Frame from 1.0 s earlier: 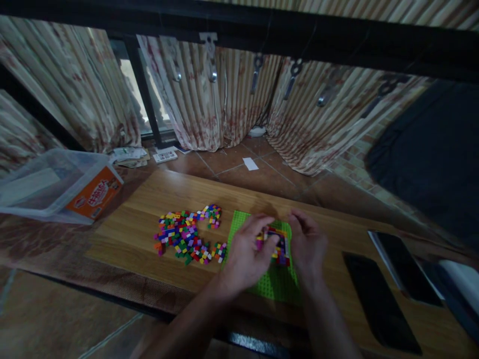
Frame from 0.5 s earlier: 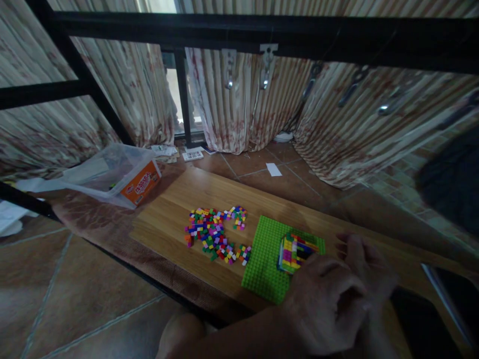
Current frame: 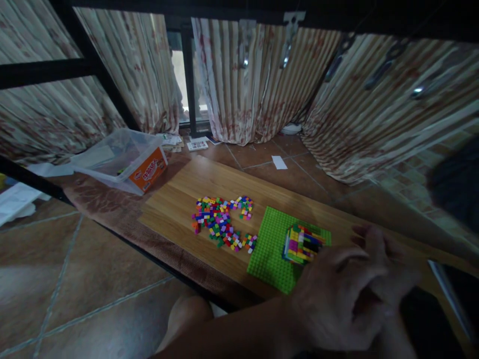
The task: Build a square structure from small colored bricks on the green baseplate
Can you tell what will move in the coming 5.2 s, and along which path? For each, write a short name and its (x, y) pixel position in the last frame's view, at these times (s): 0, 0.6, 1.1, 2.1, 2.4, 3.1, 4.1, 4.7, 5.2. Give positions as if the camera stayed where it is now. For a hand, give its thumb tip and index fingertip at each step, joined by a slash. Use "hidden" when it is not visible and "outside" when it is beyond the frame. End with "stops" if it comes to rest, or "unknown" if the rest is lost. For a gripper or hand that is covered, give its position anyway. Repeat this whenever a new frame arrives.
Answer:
left hand: (391, 311)/(396, 287) (368, 300)/(378, 266) (287, 222)/(286, 231) (255, 206)/(256, 210) (271, 222)/(268, 234) (290, 232)/(294, 236) (283, 223)/(286, 223) stops
right hand: (369, 230)/(353, 230) (348, 221)/(337, 227) (274, 233)/(272, 231) (260, 242)/(253, 239) (269, 233)/(263, 232) (291, 239)/(288, 240) (308, 230)/(304, 231) stops

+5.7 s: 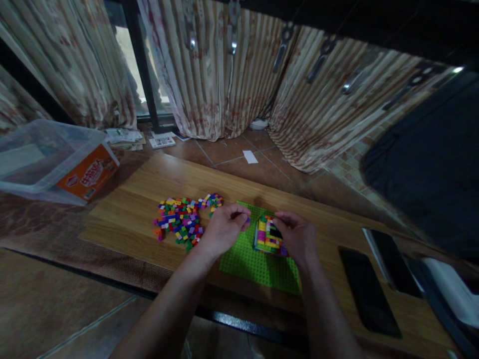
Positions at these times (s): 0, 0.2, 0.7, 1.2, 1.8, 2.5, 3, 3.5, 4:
small purple brick: (249, 220) (249, 221) (258, 224) (257, 224) (285, 215) (274, 217) (274, 216) (275, 216) hidden
left hand: (249, 216)/(253, 218) (250, 217)/(253, 219) (261, 219)/(261, 219) (261, 217)/(258, 218) (258, 214)/(257, 220) (254, 213)/(257, 217) (254, 213)/(257, 217) (255, 216)/(257, 216) (261, 222)/(260, 215)
right hand: (273, 218)/(273, 216) (274, 217)/(274, 214) (264, 223)/(259, 218) (262, 224)/(255, 224) (286, 218)/(282, 214) (278, 218)/(271, 217) (277, 216)/(272, 213) (276, 217)/(273, 212) (288, 215)/(283, 211)

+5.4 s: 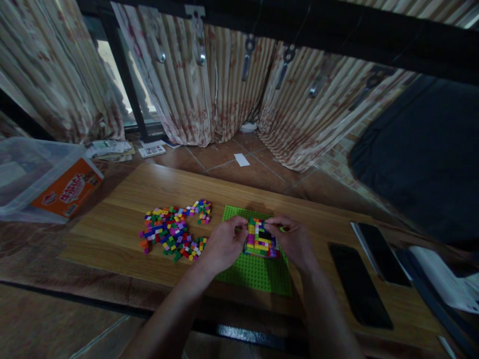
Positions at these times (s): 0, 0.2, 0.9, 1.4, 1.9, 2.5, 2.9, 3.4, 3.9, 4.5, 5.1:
left hand: (245, 230)/(250, 224) (245, 232)/(251, 226) (244, 230)/(250, 225) (242, 230)/(248, 225) (197, 210)/(201, 206) (214, 208)/(210, 201) (212, 224)/(213, 217) (167, 220)/(172, 211) (165, 219)/(164, 220) (250, 229)/(249, 225) (261, 230)/(258, 234)
right hand: (266, 224)/(264, 224) (265, 225)/(263, 225) (267, 223)/(265, 227) (264, 223)/(264, 226) (269, 222)/(266, 225) (282, 217)/(279, 223) (280, 220)/(279, 223) (276, 223)/(276, 226) (276, 221)/(275, 223) (252, 228)/(249, 225) (263, 229)/(258, 228)

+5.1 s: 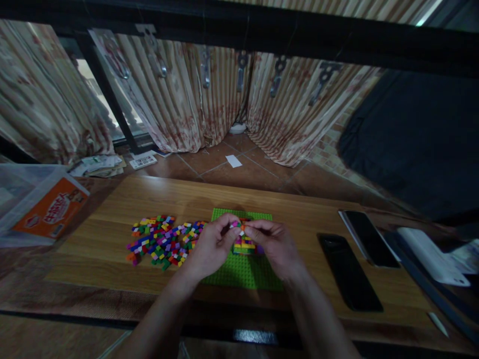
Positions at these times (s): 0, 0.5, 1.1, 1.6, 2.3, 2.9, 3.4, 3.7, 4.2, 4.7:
small white brick: (242, 233) (229, 221) (230, 222) (229, 223) hidden hidden (242, 232) (244, 233) (228, 224) (233, 223)
small pink brick: (234, 224) (221, 213) (222, 216) (221, 216) (229, 222) (231, 219) (236, 224) (238, 226) (226, 217) (226, 218)
small orange brick: (242, 226) (260, 217) (253, 219) (250, 221) (250, 221) hidden hidden hidden hidden hidden
left hand: (243, 230)/(242, 234) (229, 217)/(227, 221) (230, 220)/(229, 225) (229, 220)/(228, 225) (235, 226)/(234, 229) (236, 225)/(236, 227) (241, 230)/(242, 233) (242, 231)/(243, 233) (232, 222)/(232, 225) (230, 223)/(231, 225)
right hand: (243, 229)/(241, 228) (260, 220)/(257, 218) (253, 221)/(251, 220) (251, 222)/(249, 222) (250, 223)/(248, 222) (254, 218)/(249, 217) (242, 227)/(241, 231) (247, 226)/(245, 229) (255, 225)/(254, 224) (251, 225)/(251, 225)

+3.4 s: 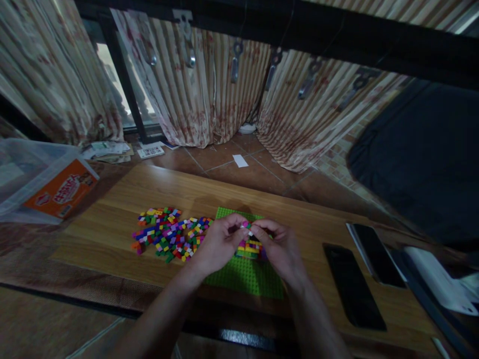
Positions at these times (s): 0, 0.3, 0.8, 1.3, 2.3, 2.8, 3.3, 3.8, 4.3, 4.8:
small white brick: (250, 233) (252, 235) (237, 223) (241, 223) (241, 223) (240, 223) (241, 223) stops
small pink brick: (245, 224) (246, 226) (235, 216) (235, 216) (235, 216) (234, 216) (235, 217) stops
left hand: (250, 231)/(250, 233) (250, 232)/(251, 234) (240, 222)/(241, 224) (239, 223)/(239, 225) (238, 223)/(239, 225) (238, 222)/(239, 224) (237, 224)/(240, 224) (238, 224)/(239, 225) stops
right hand: (251, 227)/(248, 232) (257, 228)/(254, 230) (262, 227)/(261, 227) (259, 227)/(258, 226) (257, 227)/(258, 225) (265, 222)/(263, 225) (261, 226)/(261, 225) stops

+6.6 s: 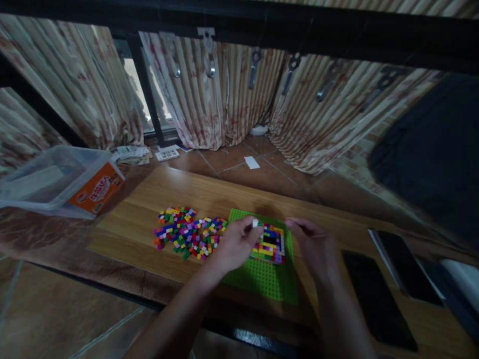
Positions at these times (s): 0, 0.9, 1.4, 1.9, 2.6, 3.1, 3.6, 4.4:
small white brick: (255, 222) (247, 219) (247, 219) (249, 218) (261, 224) (251, 215) (247, 215) (246, 215)
small green brick: hidden hidden hidden hidden (268, 223) (284, 223) (276, 229) (273, 228)
left hand: (264, 229)/(259, 239) (255, 225)/(254, 233) (254, 225)/(254, 233) (255, 223)/(255, 233) (270, 231)/(275, 219) (259, 219)/(262, 211) (256, 220)/(257, 213) (254, 220)/(256, 214)
right hand: (286, 221)/(285, 222) (277, 225)/(271, 226) (276, 226)/(272, 227) (273, 226)/(270, 227) (267, 226)/(263, 231) (286, 223)/(281, 226) (278, 230)/(274, 230) (279, 229)/(272, 232)

